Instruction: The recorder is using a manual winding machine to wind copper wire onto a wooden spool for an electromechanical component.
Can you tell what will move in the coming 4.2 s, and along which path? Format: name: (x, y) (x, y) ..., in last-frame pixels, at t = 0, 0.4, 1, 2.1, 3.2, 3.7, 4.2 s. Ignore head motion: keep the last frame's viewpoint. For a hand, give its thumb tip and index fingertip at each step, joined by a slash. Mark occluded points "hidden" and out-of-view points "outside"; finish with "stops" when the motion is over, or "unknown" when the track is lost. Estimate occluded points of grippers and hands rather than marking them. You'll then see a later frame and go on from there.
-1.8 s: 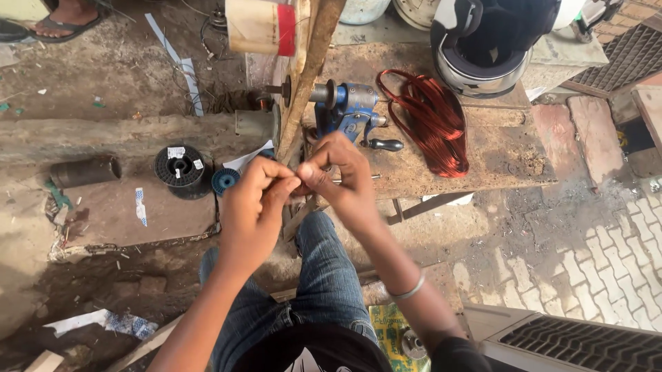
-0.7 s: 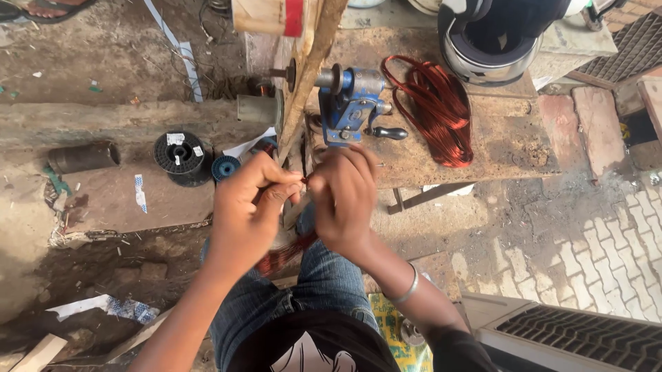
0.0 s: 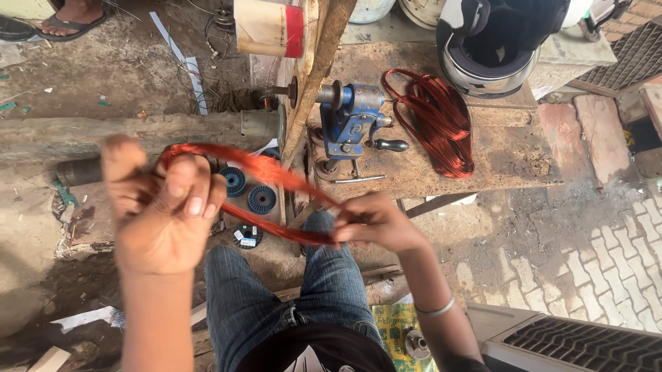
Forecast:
copper wire coil: (251, 194) (461, 83) (423, 114) hidden hidden hidden hidden
bundle of copper wire coils: (432, 121) (432, 121) (436, 107) (449, 117) (185, 211) (36, 224) hidden
winding machine crank with black handle: (391, 145) (391, 145) (391, 145) (391, 145) (391, 145) (377, 145) (376, 154)
wooden winding frame with spools: (308, 77) (308, 77) (308, 77) (308, 77) (308, 77) (298, 85) (300, 89)
left hand: (172, 184)/(161, 144) (261, 154)/(264, 113) (278, 217)/(282, 207) (278, 234)/(285, 234) (225, 215)/(198, 189) (36, 202)/(53, 210) unknown
right hand: (341, 229)/(342, 233) (475, 167)/(473, 167) (413, 131)/(437, 107) (445, 132)/(455, 134) (280, 271)/(283, 235) (360, 150)/(374, 124) (361, 154)/(372, 140)

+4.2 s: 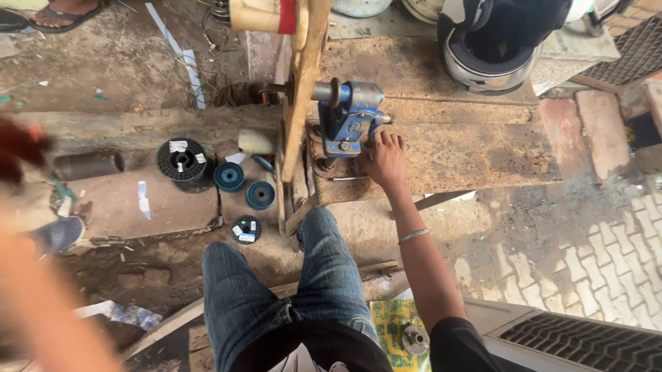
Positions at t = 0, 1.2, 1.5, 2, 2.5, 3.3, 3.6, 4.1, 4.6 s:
copper wire coil: hidden hidden hidden hidden (263, 60) (263, 69) (263, 72) (267, 70) (267, 78)
winding machine crank with black handle: (379, 153) (412, 167) (434, 131) (407, 70) (379, 145) (425, 74) (391, 92) (402, 177) (425, 77)
right hand: (363, 154)/(374, 140) (389, 168)/(400, 165) (418, 110)/(417, 110) (372, 79)/(404, 32) (363, 149)/(372, 141) (406, 65)/(413, 45) (377, 106)/(376, 70) (380, 170)/(388, 170) (403, 61)/(415, 61)

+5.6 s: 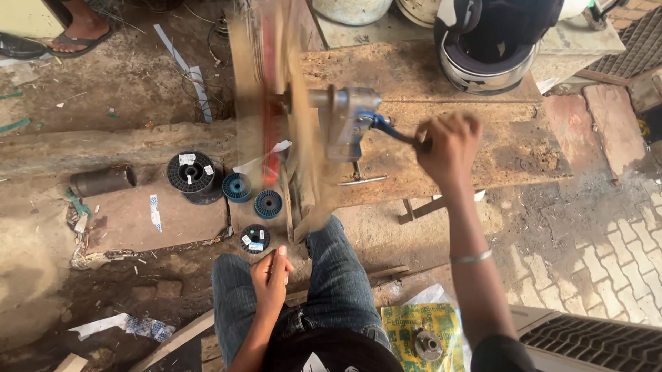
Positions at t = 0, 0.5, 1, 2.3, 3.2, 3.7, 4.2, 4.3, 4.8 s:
copper wire coil: (270, 103) (264, 104) (261, 104) (267, 88) (279, 128) (273, 62) (284, 91) (270, 94) (281, 109)
winding machine crank with black handle: (437, 145) (396, 84) (401, 175) (411, 177) (388, 129) (436, 153) (401, 77) (393, 96) (409, 174)
right hand: (414, 130)/(420, 131) (382, 99)/(386, 67) (374, 183)/(389, 168) (382, 177)/(394, 168) (368, 137)/(369, 116) (408, 144)/(413, 141) (384, 78)/(381, 62) (373, 100)/(372, 84) (389, 166)/(401, 171)

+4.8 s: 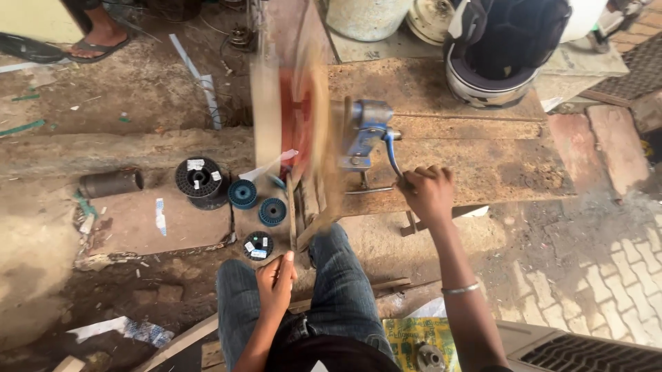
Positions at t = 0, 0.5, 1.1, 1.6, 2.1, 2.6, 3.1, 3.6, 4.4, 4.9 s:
copper wire coil: (295, 119) (299, 119) (291, 135) (303, 119) (297, 115) (278, 100) (279, 95) (277, 107) (297, 99) (284, 86)
winding machine crank with black handle: (417, 186) (428, 86) (403, 182) (443, 103) (395, 143) (442, 163) (407, 93) (406, 187) (405, 104) (391, 159)
wooden winding frame with spools: (320, 114) (321, 113) (322, 117) (326, 116) (321, 113) (313, 107) (316, 111) (311, 112) (318, 113) (320, 98)
left hand: (289, 256)/(293, 279) (290, 255)/(293, 277) (290, 253)/(291, 277) (290, 256)/(293, 278) (287, 257)/(291, 279) (290, 256)/(293, 279) (288, 255)/(291, 278) (289, 257)/(292, 280) (282, 235)/(287, 263) (289, 210)/(292, 237)
right hand: (397, 177)/(409, 183) (404, 77)/(410, 63) (382, 177)/(392, 176) (423, 90)/(428, 89) (376, 153)/(380, 131) (419, 150)/(421, 149) (391, 104)/(396, 60) (383, 185)/(393, 179) (388, 110)/(397, 80) (370, 161)/(389, 141)

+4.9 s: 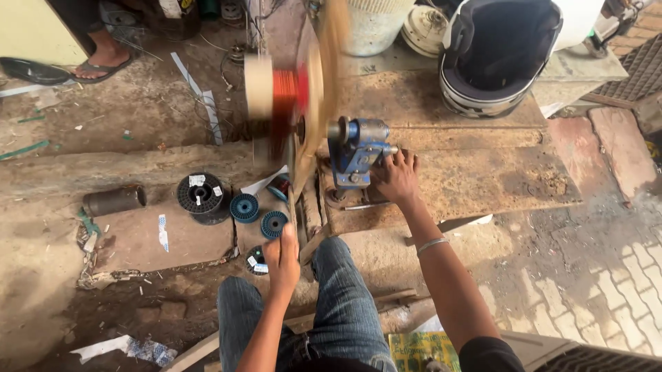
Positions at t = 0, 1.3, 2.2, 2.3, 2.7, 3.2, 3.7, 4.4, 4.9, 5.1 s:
copper wire coil: (282, 103) hidden (273, 133) (282, 120) (278, 120) hidden hidden (281, 90) stops
left hand: (288, 227)/(292, 255) (306, 107)/(302, 102) (262, 104)/(273, 100) (262, 108)/(267, 115) (261, 104)/(273, 102) (284, 132)/(290, 137) (308, 112)/(298, 149) (261, 81)/(269, 87) (266, 96)/(271, 104) (251, 48)/(252, 55)

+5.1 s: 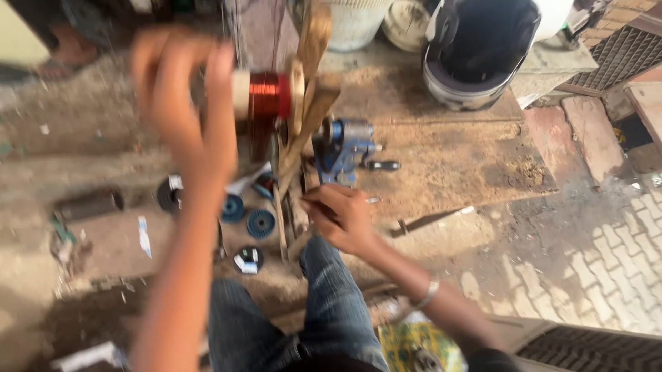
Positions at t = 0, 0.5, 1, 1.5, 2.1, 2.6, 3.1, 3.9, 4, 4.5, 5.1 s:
copper wire coil: (263, 109) (246, 117) (234, 215) (296, 273) (207, 253) (317, 244) (305, 247) (310, 248) (291, 252) (453, 114) (441, 150)
winding machine crank with black handle: (383, 165) (383, 165) (383, 165) (383, 165) (383, 165) (383, 165) (383, 165) (383, 165) (383, 165) (383, 165) (380, 184)
wooden winding frame with spools: (306, 109) (306, 109) (306, 109) (306, 109) (306, 109) (306, 109) (306, 109) (306, 109) (306, 109) (306, 109) (290, 140)
left hand: (230, 67)/(232, 72) (258, 32)/(248, 68) (212, 162)/(224, 198) (288, 248)/(287, 242) (288, 238)/(286, 233) (283, 243)/(295, 230) (275, 247)/(291, 238) (275, 244)/(275, 251) (236, 240)/(228, 237) (262, 175)/(238, 139) (266, 208)/(281, 212)
right hand: (315, 198)/(309, 204) (258, 179)/(244, 177) (267, 208)/(255, 208) (305, 232)/(303, 237) (315, 227)/(309, 225) (317, 210)/(317, 211) (309, 226)/(311, 235) (320, 251)/(323, 260) (331, 268)/(337, 264) (471, 197)/(468, 194) (356, 181)/(368, 171)

